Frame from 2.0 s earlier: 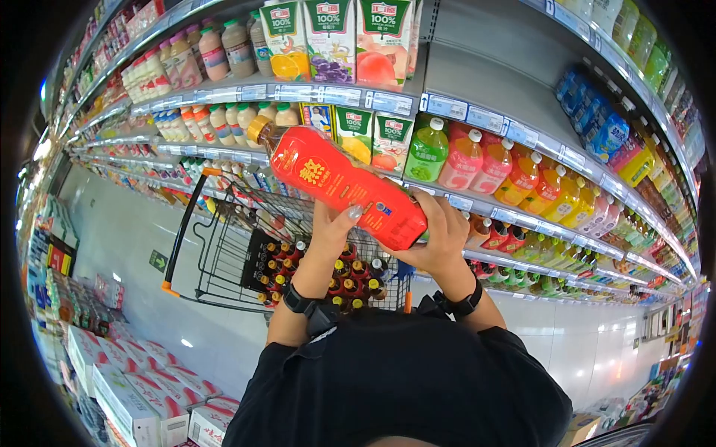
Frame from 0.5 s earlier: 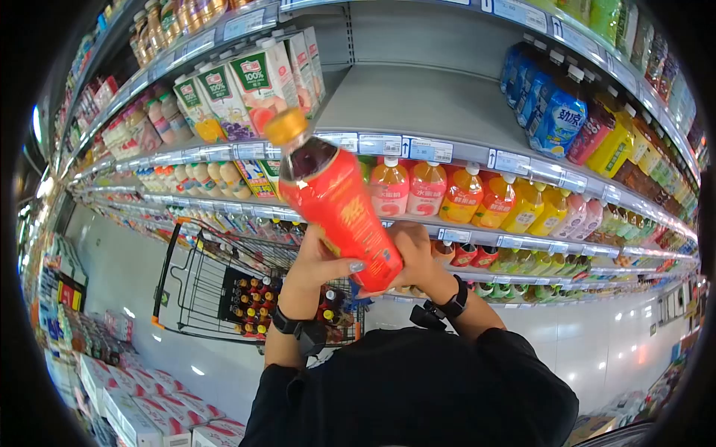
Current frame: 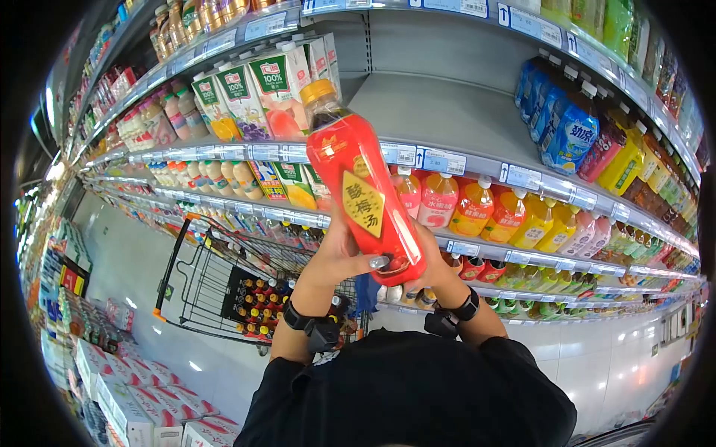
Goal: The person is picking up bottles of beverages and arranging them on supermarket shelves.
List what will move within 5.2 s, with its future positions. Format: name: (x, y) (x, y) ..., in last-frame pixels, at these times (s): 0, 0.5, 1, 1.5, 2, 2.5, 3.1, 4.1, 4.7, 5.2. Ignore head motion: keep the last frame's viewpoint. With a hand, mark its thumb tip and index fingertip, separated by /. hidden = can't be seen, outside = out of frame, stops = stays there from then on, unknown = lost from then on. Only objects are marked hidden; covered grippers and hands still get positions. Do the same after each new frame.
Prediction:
red-label plum drink bottle with yellow cap: (361, 190) (379, 182) (382, 183) (382, 184) (374, 184) (369, 187) (333, 205) (352, 219) (347, 213) (346, 205)
left hand: (385, 260)/(370, 170) (383, 260)/(358, 171) (391, 259)/(364, 174) (383, 250)/(365, 171) (375, 245)/(365, 173) (372, 242)/(374, 189) (356, 230)/(342, 181) (318, 229)/(367, 193) (336, 248)/(354, 179) (353, 246)/(327, 177)
right hand: (401, 291)/(385, 210) (441, 258)/(378, 205) (424, 273)/(379, 225) (408, 287)/(383, 219) (398, 282)/(380, 218) (380, 288)/(382, 215) (374, 254)/(392, 222) (384, 272)/(389, 264) (390, 262)/(379, 243) (415, 258)/(364, 245)

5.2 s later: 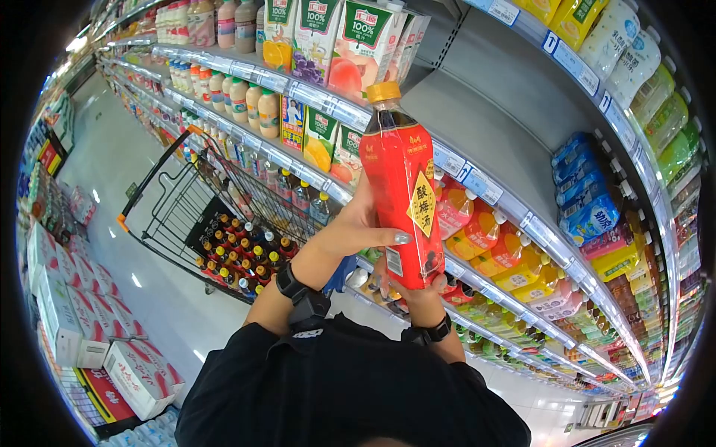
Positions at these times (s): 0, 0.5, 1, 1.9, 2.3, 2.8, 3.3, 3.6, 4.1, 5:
red-label plum drink bottle with yellow cap: (403, 192) (401, 200) (408, 200) (425, 242) (462, 279) (468, 276) (451, 264) (446, 265) (445, 271) (515, 125)
left hand: (406, 239)/(395, 156) (417, 235)/(414, 176) (425, 231)/(413, 167) (431, 270)/(436, 205) (455, 308)/(481, 255) (464, 304)/(486, 251) (458, 287)/(465, 233) (456, 282)/(462, 229) (451, 290)/(464, 239) (509, 153)/(507, 112)
right hand: (443, 269)/(395, 237) (445, 279)/(380, 246) (441, 269)/(376, 249) (410, 296)/(384, 251) (433, 312)/(437, 260) (428, 306)/(434, 270) (432, 311)/(417, 268) (433, 314)/(411, 276) (420, 316)/(408, 276) (480, 138)/(505, 125)

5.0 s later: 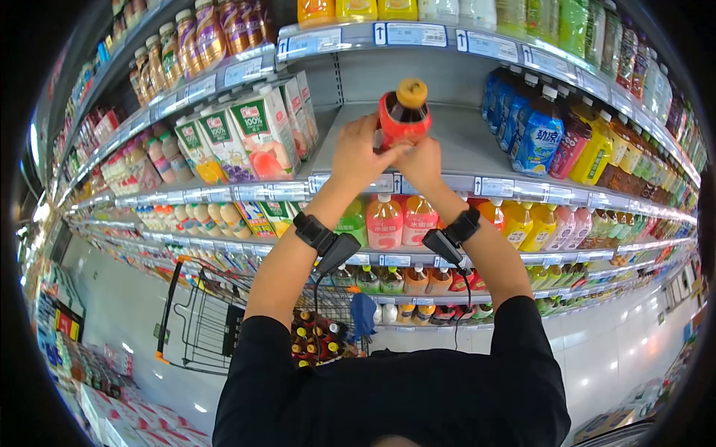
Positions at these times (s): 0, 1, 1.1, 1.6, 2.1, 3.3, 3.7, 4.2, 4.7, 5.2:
red-label plum drink bottle with yellow cap: (403, 121) (389, 102) (388, 104) (376, 137) (362, 106) (383, 86) (385, 105) (388, 106) (387, 76) (385, 87)
left hand: (407, 149)/(385, 118) (388, 134)/(374, 112) (388, 132)/(375, 115) (380, 129)/(373, 123) (376, 129)/(369, 127) (389, 95)/(388, 95) (391, 95)/(387, 90) (395, 99)/(388, 90) (389, 106)/(371, 96) (406, 138)/(404, 122)
right hand: (385, 151)/(400, 124) (379, 139)/(399, 130) (379, 139)/(400, 132) (385, 134)/(399, 122) (384, 137)/(398, 122) (390, 106)/(399, 102) (390, 99)/(395, 96) (394, 99)/(397, 96) (404, 103)/(408, 101) (425, 151)/(422, 138)

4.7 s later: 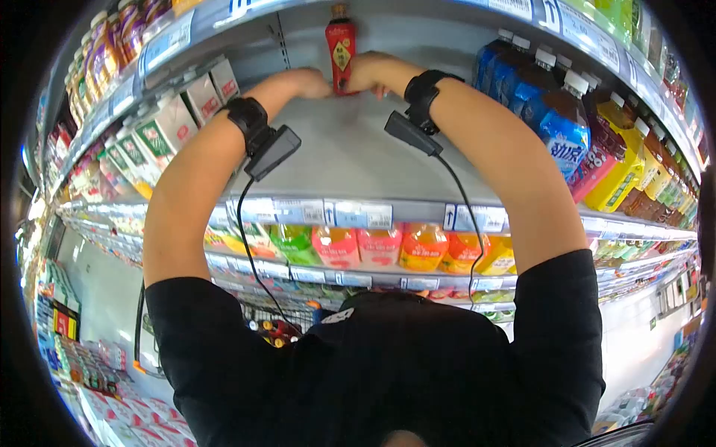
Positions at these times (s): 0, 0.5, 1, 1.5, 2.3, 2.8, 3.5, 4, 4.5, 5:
blue-label iced tea bottle with white cap: hidden hidden hidden hidden (292, 348) (254, 341) (170, 328) (163, 342) (163, 334) (167, 328)
left hand: (332, 96)/(313, 82) (342, 148)/(342, 122) (283, 341)/(277, 332) (273, 389)/(268, 379) (288, 358)/(285, 348) (270, 357)/(259, 329) (181, 361)/(166, 331) (169, 394)/(197, 368) (160, 389)/(198, 366) (162, 381)/(197, 352)
right hand: (354, 90)/(363, 86) (365, 171)/(364, 148) (379, 360)/(373, 346) (302, 380)/(298, 372) (295, 348)/(294, 339) (242, 344)/(236, 333) (165, 356)/(165, 314) (152, 355)/(147, 312) (152, 330)/(155, 306) (156, 316)/(160, 302)

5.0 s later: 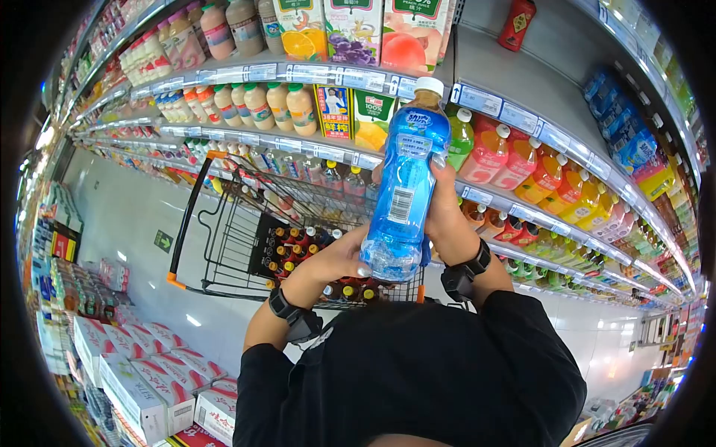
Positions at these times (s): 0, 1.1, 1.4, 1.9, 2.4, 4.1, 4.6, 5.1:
blue-label iced tea bottle with white cap: (407, 184) (399, 180) (399, 179) (402, 197) (401, 171) hidden hidden (449, 196)
left hand: (367, 270)/(401, 229) (396, 231)/(382, 195) (394, 242)/(385, 186) (367, 245)/(423, 232) (402, 227)/(393, 190) unknown
right hand: (431, 158)/(389, 152) (384, 205)/(395, 147) (392, 209)/(390, 149) (451, 198)/(364, 154) (405, 196)/(377, 155) unknown

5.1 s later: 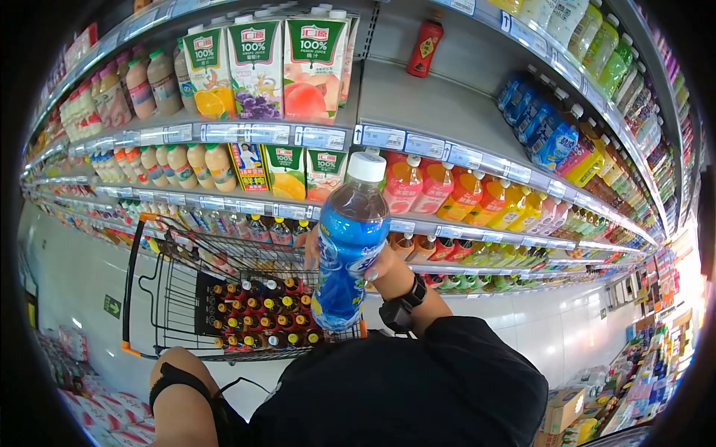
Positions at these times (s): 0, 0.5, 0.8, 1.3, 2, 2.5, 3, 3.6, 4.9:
blue-label iced tea bottle with white cap: (350, 244) (410, 218) (475, 201) (542, 203) (473, 76) (416, 49) (402, 44) (391, 38) (401, 36)
right hand: (371, 283)/(312, 225) (395, 251)/(381, 193) (444, 239)/(440, 186) (510, 215)/(526, 171) (471, 95)/(477, 68) (412, 57)/(414, 53) (394, 43)/(400, 45) (385, 40)/(390, 40) (399, 46)/(399, 47)

